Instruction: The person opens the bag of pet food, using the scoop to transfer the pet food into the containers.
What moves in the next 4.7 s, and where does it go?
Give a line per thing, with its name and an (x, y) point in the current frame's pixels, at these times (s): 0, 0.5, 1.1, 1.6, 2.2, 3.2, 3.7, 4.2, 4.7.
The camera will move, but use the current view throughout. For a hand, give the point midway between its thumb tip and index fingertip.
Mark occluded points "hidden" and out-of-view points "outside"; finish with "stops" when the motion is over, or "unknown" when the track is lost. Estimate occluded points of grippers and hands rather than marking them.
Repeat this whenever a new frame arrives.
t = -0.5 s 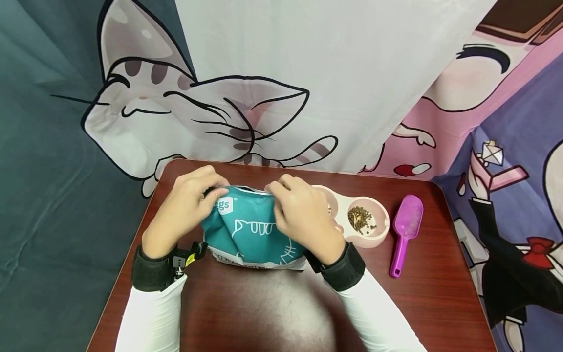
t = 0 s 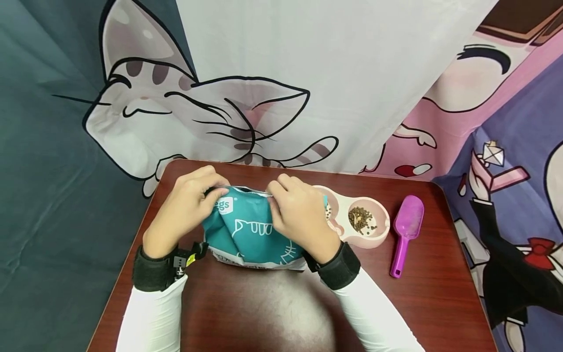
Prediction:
teal pet food bag with cat drawing: (259, 230) (258, 229) (258, 229) (258, 231) (258, 231) (257, 234) (259, 236) (257, 240) (258, 242)
left hand: (222, 191) (221, 190) (226, 191) (232, 191) (237, 195) (240, 202) (243, 204) (244, 208) (244, 210)
right hand: (263, 194) (252, 190) (250, 192) (252, 193) (252, 194) (263, 200) (277, 204) (277, 214) (280, 218)

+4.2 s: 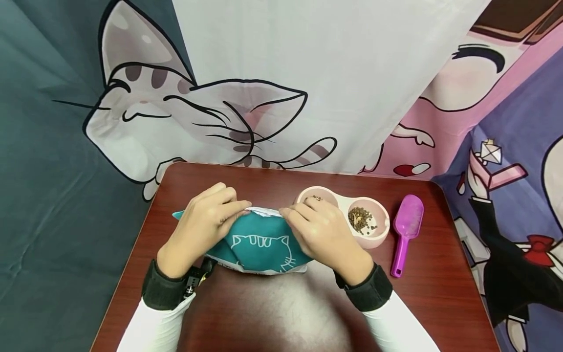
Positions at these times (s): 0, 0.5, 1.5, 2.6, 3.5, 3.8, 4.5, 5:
teal pet food bag with cat drawing: (257, 241) (258, 243) (257, 251) (256, 253) (257, 254) (257, 253) (254, 250) (254, 249)
left hand: (243, 209) (243, 211) (237, 226) (229, 226) (228, 232) (227, 229) (240, 221) (233, 223)
right hand: (276, 214) (279, 219) (273, 231) (273, 236) (276, 240) (276, 237) (264, 225) (261, 224)

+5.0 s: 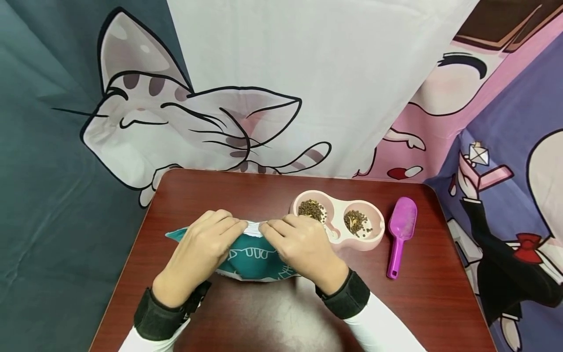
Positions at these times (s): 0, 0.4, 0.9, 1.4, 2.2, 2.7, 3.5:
right hand: (258, 225) (252, 222) (250, 223) (243, 222) (246, 221) (257, 222) (254, 230)

